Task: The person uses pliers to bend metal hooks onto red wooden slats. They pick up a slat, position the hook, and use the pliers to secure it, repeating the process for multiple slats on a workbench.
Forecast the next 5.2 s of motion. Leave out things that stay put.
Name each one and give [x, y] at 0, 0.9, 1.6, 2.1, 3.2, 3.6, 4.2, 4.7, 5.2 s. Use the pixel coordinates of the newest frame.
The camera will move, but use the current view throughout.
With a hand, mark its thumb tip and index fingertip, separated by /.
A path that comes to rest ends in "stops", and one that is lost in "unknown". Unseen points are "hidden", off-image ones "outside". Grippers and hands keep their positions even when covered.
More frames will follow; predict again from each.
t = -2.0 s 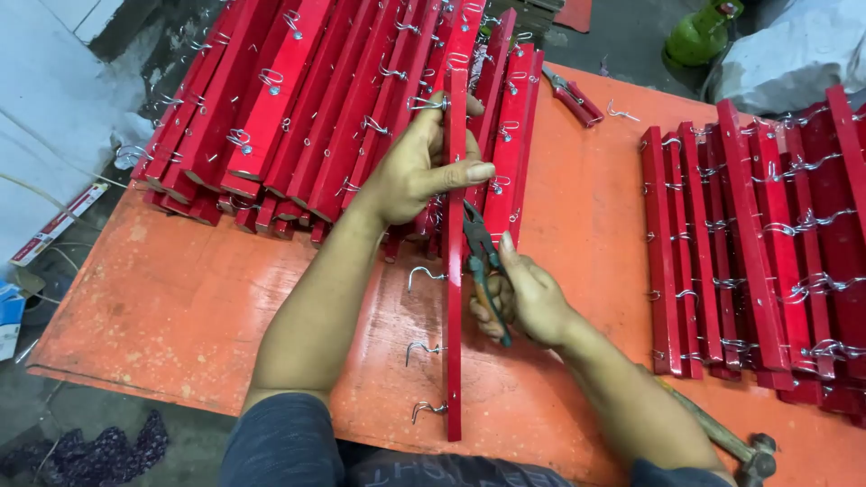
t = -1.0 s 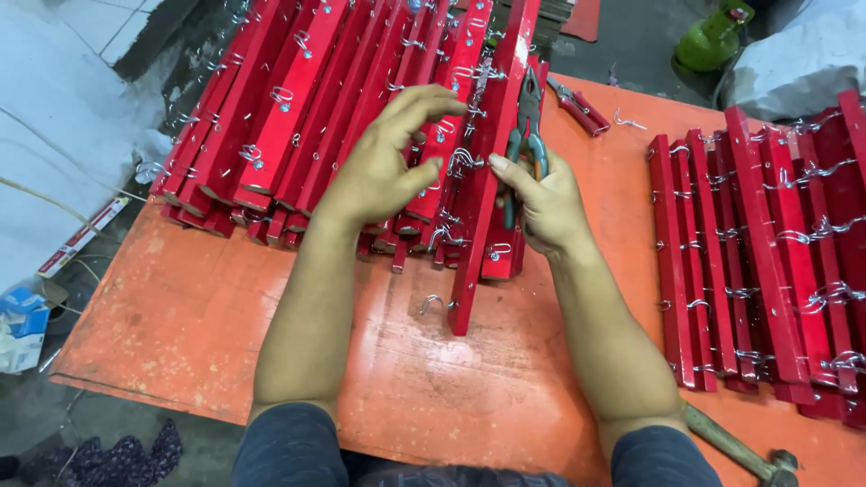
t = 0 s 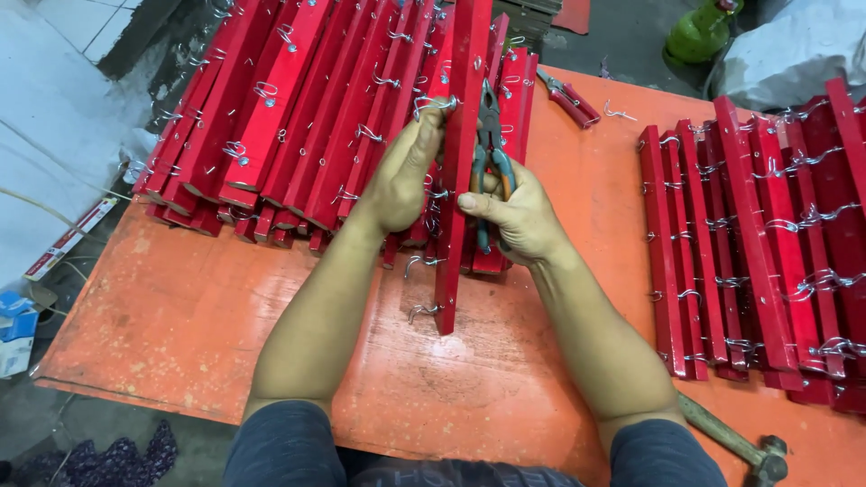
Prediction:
teal-handled pliers: [489, 152] [513, 232] [515, 235] [489, 234] [467, 193] [546, 154] [574, 175] [600, 152] [563, 137]
red wooden slat with hooks: [459, 156] [448, 161] [456, 164] [425, 154] [417, 168] [493, 159] [531, 150] [531, 163] [516, 182]
left hand: [432, 120]/[480, 110] [474, 174]/[466, 149] [486, 193]/[473, 163] [449, 164]/[443, 136] [385, 75]/[395, 94] [417, 112]/[410, 134] [453, 185]/[443, 138] [510, 218]/[484, 189] [461, 136]/[464, 130]
right hand: [455, 195]/[469, 170] [527, 237]/[507, 233] [521, 241]/[516, 258] [490, 212]/[507, 270] [444, 236]/[456, 219] [532, 178]/[499, 157] [614, 129]/[539, 134] [589, 123]/[572, 125] [529, 156]/[517, 162]

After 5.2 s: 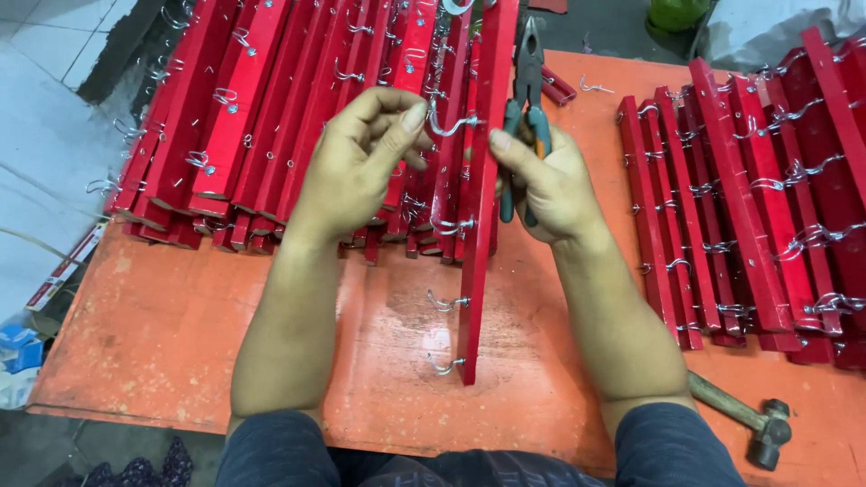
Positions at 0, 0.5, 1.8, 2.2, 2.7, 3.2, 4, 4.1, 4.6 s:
teal-handled pliers: [526, 111] [517, 121] [481, 140] [529, 175] [522, 207] [529, 194] [487, 224] [471, 228] [444, 225]
red wooden slat with hooks: [484, 162] [475, 153] [425, 162] [431, 165] [442, 173] [443, 175] [424, 168] [418, 163] [407, 156]
left hand: [417, 118]/[423, 113] [413, 126]/[439, 111] [441, 178]/[443, 132] [458, 199]/[458, 131] [470, 199]/[462, 149] [469, 200]/[464, 147] [450, 189]/[442, 126] [446, 185]/[435, 122] [433, 166]/[427, 116]
right hand: [493, 134]/[484, 142] [472, 174]/[494, 164] [453, 195]/[449, 145] [540, 198]/[528, 200] [544, 224]/[535, 242] [548, 206]/[552, 237] [507, 207]/[485, 267] [494, 209]/[465, 267] [445, 222]/[438, 252]

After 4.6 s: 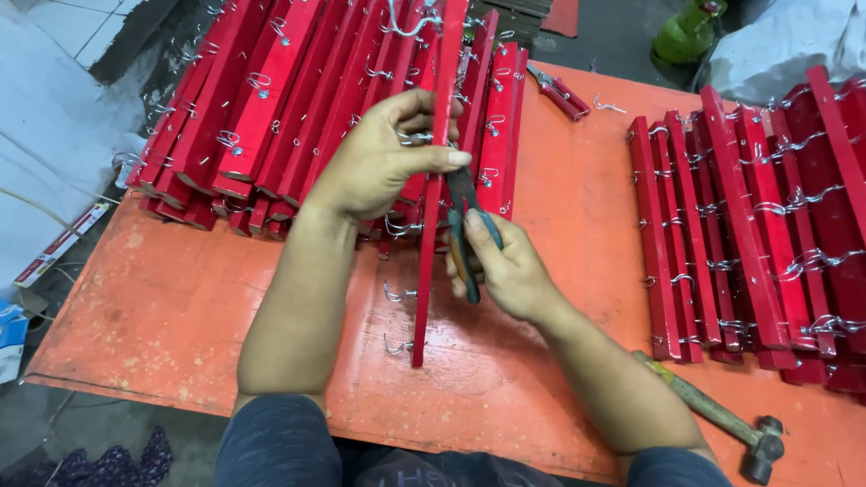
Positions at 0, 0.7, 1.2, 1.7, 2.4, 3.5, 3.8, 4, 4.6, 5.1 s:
teal-handled pliers: [467, 219] [485, 163] [464, 190] [462, 193] [465, 188] [447, 205] [438, 210] [440, 218] [529, 180] [527, 164]
red wooden slat with hooks: [440, 149] [453, 157] [436, 178] [427, 182] [429, 181] [412, 212] [407, 226] [412, 234] [427, 271] [435, 275]
left hand: [465, 159]/[462, 112] [455, 121]/[442, 85] [349, 60]/[365, 47] [347, 59]/[356, 72] [347, 56]/[372, 55] [288, 41]/[374, 30] [318, 46]/[382, 48] [348, 65]/[393, 54] [453, 160]/[450, 96] [463, 171]/[461, 119]
right hand: [470, 216]/[458, 246] [446, 210]/[471, 191] [435, 238]/[451, 222] [434, 249]/[449, 222] [432, 247]/[449, 219] [417, 260]/[428, 231] [410, 268]/[416, 231] [414, 272]/[419, 236] [539, 188]/[534, 218] [534, 169]/[544, 202]

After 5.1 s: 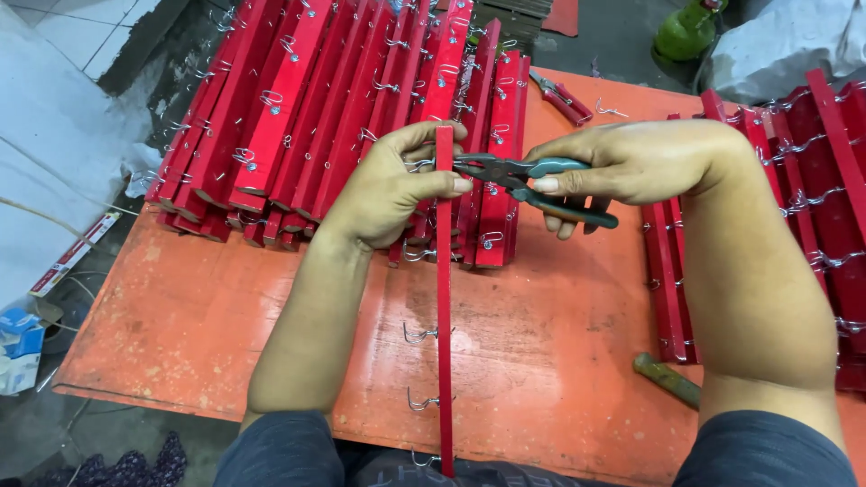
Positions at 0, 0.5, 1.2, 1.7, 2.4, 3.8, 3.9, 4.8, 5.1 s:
teal-handled pliers: [530, 180] [538, 176] [483, 228] [465, 230] [470, 233] [313, 44] [315, 45] [337, 54] [390, 77]
red wooden slat with hooks: [444, 287] [446, 286] [447, 280] [442, 283] [412, 244] [307, 120] [308, 119] [301, 111] [304, 112]
left hand: [470, 187]/[466, 137] [470, 188]/[471, 142] [468, 182]/[460, 128] [463, 171]/[452, 122] [323, 84]/[328, 59] [328, 138]/[310, 106] [328, 136]/[308, 104] [327, 139]/[304, 87] [326, 139]/[305, 82]
right hand: [537, 185]/[548, 216] [543, 181]/[551, 206] [502, 207]/[470, 251] [474, 225]/[447, 240] [459, 288]/[457, 259] [325, 78]/[327, 93] [322, 76]/[326, 90] [323, 83]/[334, 65] [364, 124]/[402, 92]

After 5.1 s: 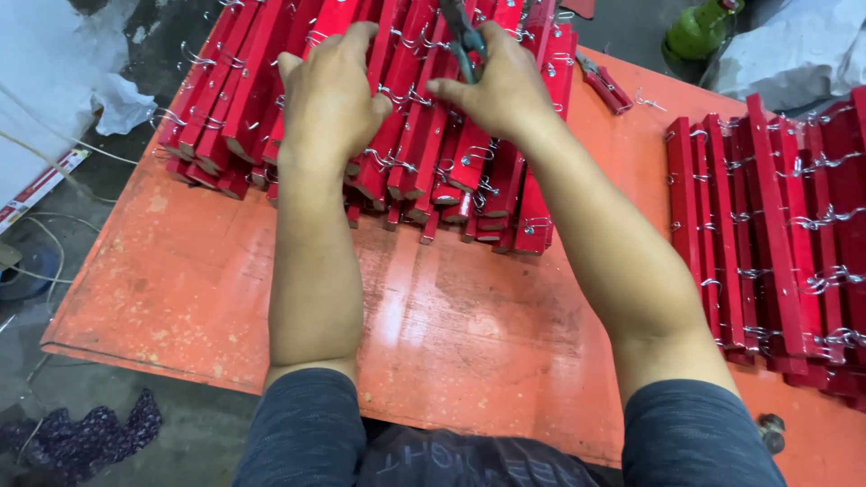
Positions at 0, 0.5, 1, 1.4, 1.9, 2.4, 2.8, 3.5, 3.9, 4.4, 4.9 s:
teal-handled pliers: [463, 37] [437, 60] [441, 61] [447, 62] [467, 67] [620, 156] [766, 284] [799, 292] [816, 304] [733, 313] [687, 165]
red wooden slat with hooks: [775, 223] [775, 223] [775, 223] [775, 223] [775, 223] [775, 223] [775, 223] [766, 227] [764, 226] [702, 206] [552, 190]
left hand: [383, 99]/[369, 28] [383, 92]/[369, 23] [383, 85]/[366, 20] [352, 87]/[351, 29] [364, 76]/[345, 25] [503, 67]/[492, 77] [637, 212]/[639, 206] [800, 254]/[778, 257] [801, 252]/[781, 239] [728, 241]/[707, 216] [570, 257]/[552, 222]
right hand: [426, 87]/[471, 56] [429, 112]/[460, 70] [430, 109]/[464, 73] [433, 106]/[462, 75] [439, 101]/[472, 102] [594, 176]/[595, 170] [735, 307]/[759, 292] [789, 326]/[825, 324] [801, 316]/[830, 317] [723, 316]/[744, 316] [650, 171]/[646, 167]

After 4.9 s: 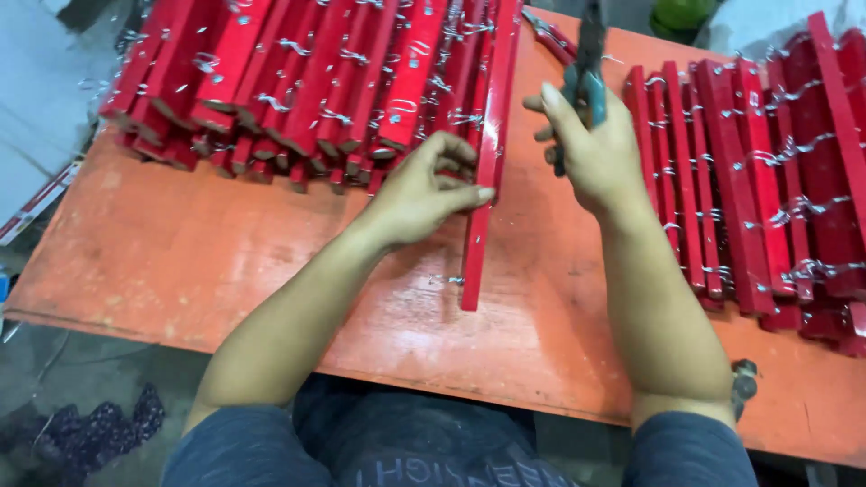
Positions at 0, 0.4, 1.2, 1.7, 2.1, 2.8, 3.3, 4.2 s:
teal-handled pliers: [586, 81] [445, 42] [450, 50] [417, 82] [412, 98] [407, 98] [410, 100] [452, 76]
red wooden slat with hooks: [490, 142] [415, 132] [418, 127] [405, 164] [407, 196] [401, 210] stops
left hand: [491, 193]/[472, 162] [421, 206]/[396, 172] outside/[277, 1] outside outside outside outside/[352, 12] outside/[362, 28]
right hand: [547, 90]/[553, 93] [403, 68]/[426, 75] [413, 91]/[432, 85] [396, 147]/[408, 119] [399, 163]/[405, 136] [390, 164]/[387, 130] [403, 152]/[401, 139] [473, 79]/[459, 105]

